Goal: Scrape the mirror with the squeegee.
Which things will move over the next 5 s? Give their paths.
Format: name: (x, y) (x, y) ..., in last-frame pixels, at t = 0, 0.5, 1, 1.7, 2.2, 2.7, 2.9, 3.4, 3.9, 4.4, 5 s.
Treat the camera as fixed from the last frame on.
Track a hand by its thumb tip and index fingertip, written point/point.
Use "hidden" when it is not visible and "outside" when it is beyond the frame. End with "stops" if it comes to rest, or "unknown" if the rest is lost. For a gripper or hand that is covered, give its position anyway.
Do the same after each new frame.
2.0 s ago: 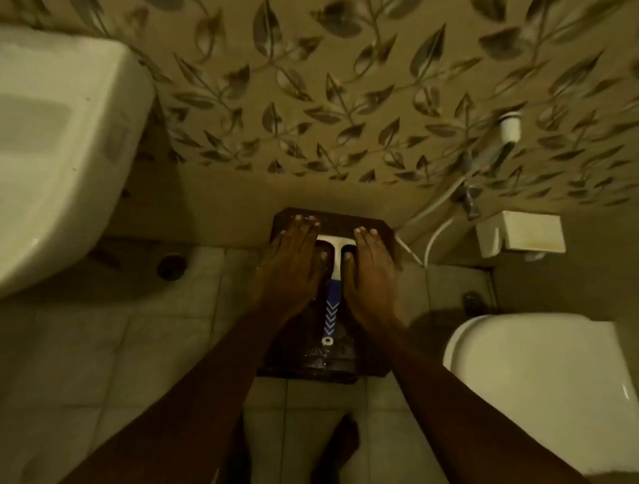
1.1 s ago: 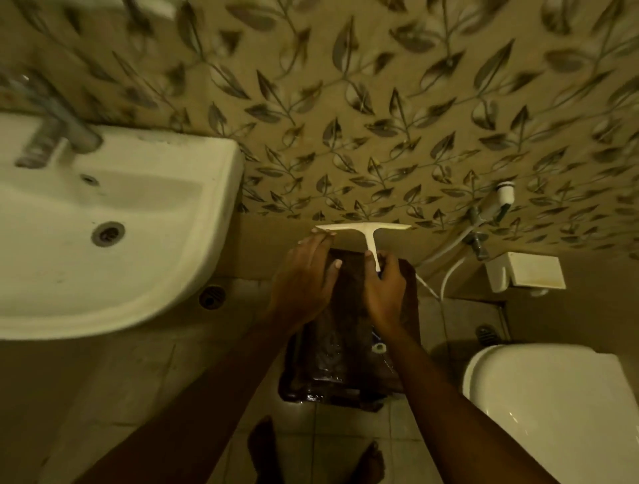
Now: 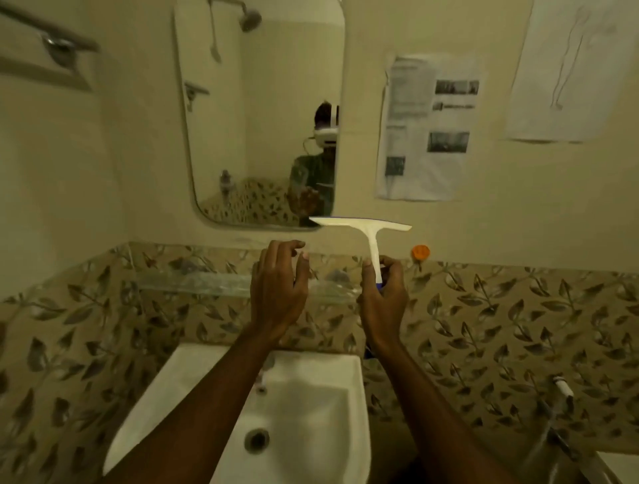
white squeegee with blue patterned handle: (376, 264) (314, 159) (306, 39) (292, 41) (299, 9) (300, 39) (306, 5) (300, 30) (288, 103) (297, 56) (301, 28)
left hand: (303, 254)/(302, 248) (241, 139)/(244, 144) (186, 66)/(178, 65) (172, 60)/(187, 87) (174, 67)/(187, 90) (171, 65)/(186, 89) (171, 65)/(186, 88) (170, 66)/(187, 89) (172, 67)/(189, 91) stops
right hand: (369, 262)/(372, 261) (316, 159)/(320, 156) (314, 38)/(317, 42) (303, 39)/(308, 53) outside/(314, 19) (312, 29)/(317, 56) outside/(323, 19) (311, 20)/(318, 49) (304, 101)/(304, 124) (314, 53)/(312, 77) (315, 17)/(317, 43)

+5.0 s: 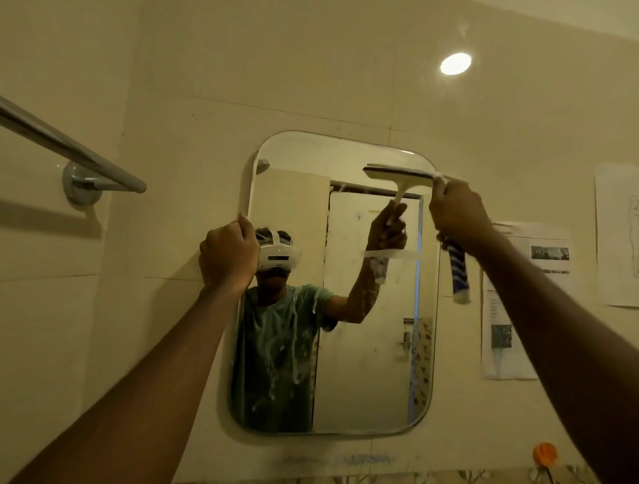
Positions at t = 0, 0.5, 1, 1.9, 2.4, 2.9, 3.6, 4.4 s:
white squeegee with blue patterned handle: (440, 190) (437, 248) (428, 274) (430, 325) (425, 361) (425, 338) (432, 369) (422, 439)
left hand: (239, 213)/(245, 241) (239, 216)/(245, 245) (238, 219)/(245, 247) (237, 240)/(244, 267) (235, 252)/(241, 278) (231, 266)/(236, 288) (231, 274)/(237, 291) (233, 276)/(239, 296)
right hand: (438, 179)/(431, 202) (432, 240)/(426, 268) (420, 271)/(414, 291) (424, 318)/(416, 345) (417, 365)/(410, 377) (417, 341)/(410, 360) (425, 367)/(416, 386) (415, 441)/(406, 467)

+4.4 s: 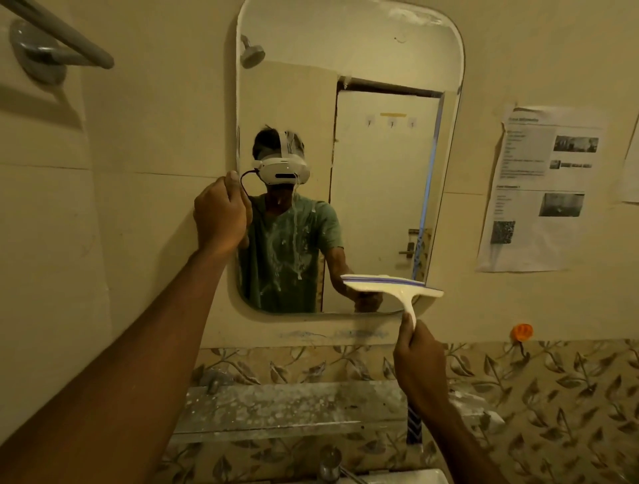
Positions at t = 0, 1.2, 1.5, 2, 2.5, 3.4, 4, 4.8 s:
white squeegee with blue patterned handle: (411, 316) (406, 334) (401, 349) (426, 185) (421, 26) (407, 104) (406, 64) (386, 172)
left hand: (228, 170)/(237, 193) (231, 170)/(236, 184) (229, 170)/(235, 185) (216, 127)/(225, 165) (228, 63)/(236, 104) (219, 68)/(233, 106) (219, 72)/(236, 109) (220, 110)/(234, 141)
right hand: (405, 317)/(395, 337) (405, 332)/(395, 360) (401, 350)/(389, 377) (429, 179)/(415, 214) (419, 4)/(408, 47) (399, 93)/(395, 124) (398, 48)/(398, 86) (382, 164)/(375, 203)

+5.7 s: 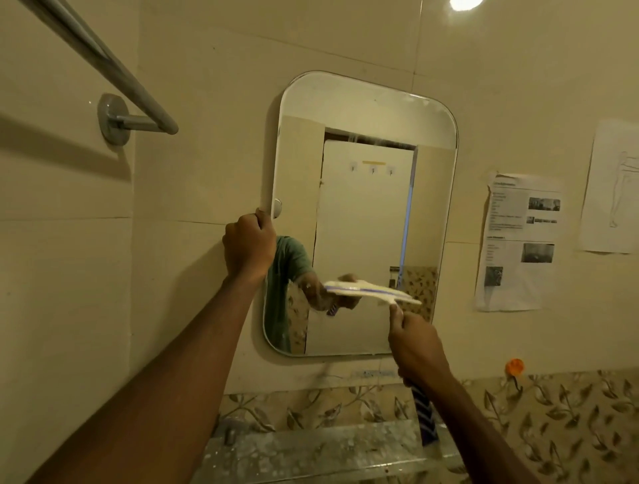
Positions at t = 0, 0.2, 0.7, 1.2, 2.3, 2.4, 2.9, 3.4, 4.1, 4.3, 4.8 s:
white squeegee with blue patterned handle: (395, 312) (404, 245) (383, 348) (386, 348) (387, 335) (381, 368) (382, 362) (383, 398) (388, 129) (377, 101) (371, 147)
left hand: (257, 206)/(264, 232) (257, 214)/(264, 237) (254, 239)/(265, 262) (253, 250)/(264, 274) (252, 266)/(262, 289) (252, 266)/(261, 289) (252, 266)/(261, 287) (254, 257)/(260, 286) (254, 148)/(274, 179) (255, 148)/(273, 182) (249, 148)/(273, 182)
right hand: (393, 303)/(384, 335) (407, 236)/(398, 269) (378, 346)/(369, 372) (381, 348)/(373, 371) (383, 336)/(373, 358) (377, 368)/(369, 390) (378, 363)/(370, 385) (383, 398)/(373, 418) (389, 113)/(378, 141) (370, 93)/(366, 116) (362, 142)/(358, 169)

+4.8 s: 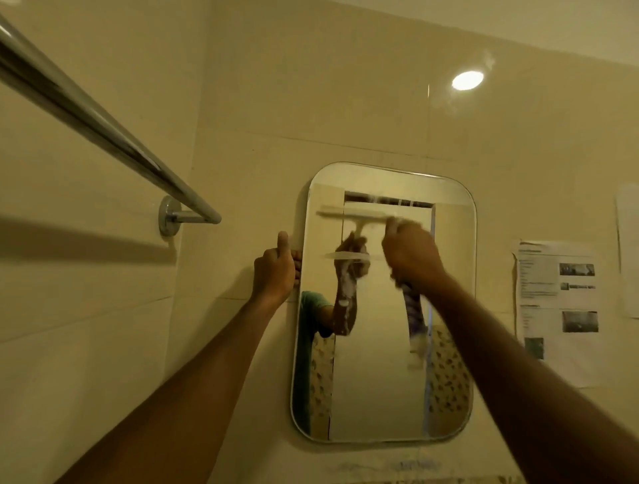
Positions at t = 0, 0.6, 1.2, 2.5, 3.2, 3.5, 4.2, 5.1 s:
white squeegee with blue patterned handle: (393, 229) (386, 273) (380, 344) (353, 441) (357, 476) (368, 393) (389, 479) (433, 381)
left hand: (281, 231)/(301, 260) (277, 228)/(301, 261) (273, 234)/(302, 262) (287, 294)/(293, 318) (285, 304)/(292, 323) stops
right hand: (385, 224)/(382, 249) (375, 266)/(377, 291) (371, 336)/(367, 371) (343, 439)/(336, 466) (351, 477)/outside (363, 392)/(354, 420) (385, 478)/outside (430, 384)/(430, 413)

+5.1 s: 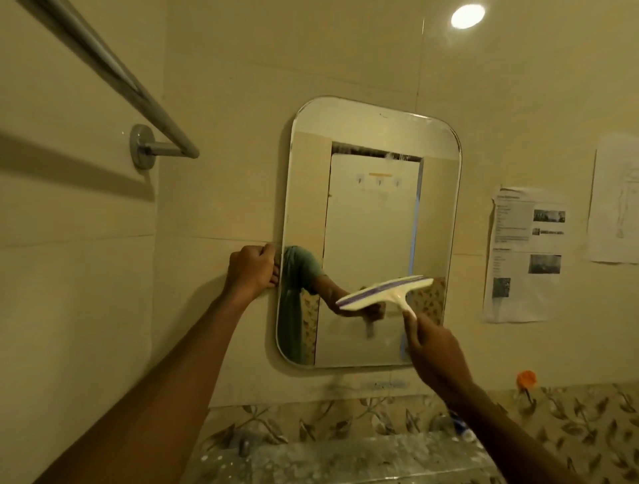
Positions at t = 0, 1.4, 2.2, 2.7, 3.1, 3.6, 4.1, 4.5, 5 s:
white squeegee with blue patterned handle: (408, 312) (351, 135) (349, 149) (440, 181) (357, 200) (367, 237) (421, 275) (320, 278) (399, 305)
left hand: (270, 241)/(279, 265) (270, 116)/(290, 152) (274, 119)/(281, 149) (274, 125)/(282, 153) (274, 133)/(278, 159) (274, 151)/(279, 180) (273, 169)/(280, 198) (270, 182)/(279, 208) (271, 224)/(279, 250)
right hand: (405, 314)/(403, 339) (361, 117)/(381, 142) (359, 136)/(377, 156) (455, 169)/(467, 191) (361, 194)/(379, 208) (376, 216)/(392, 241) (432, 261)/(442, 283) (324, 261)/(325, 261) (410, 286)/(424, 311)

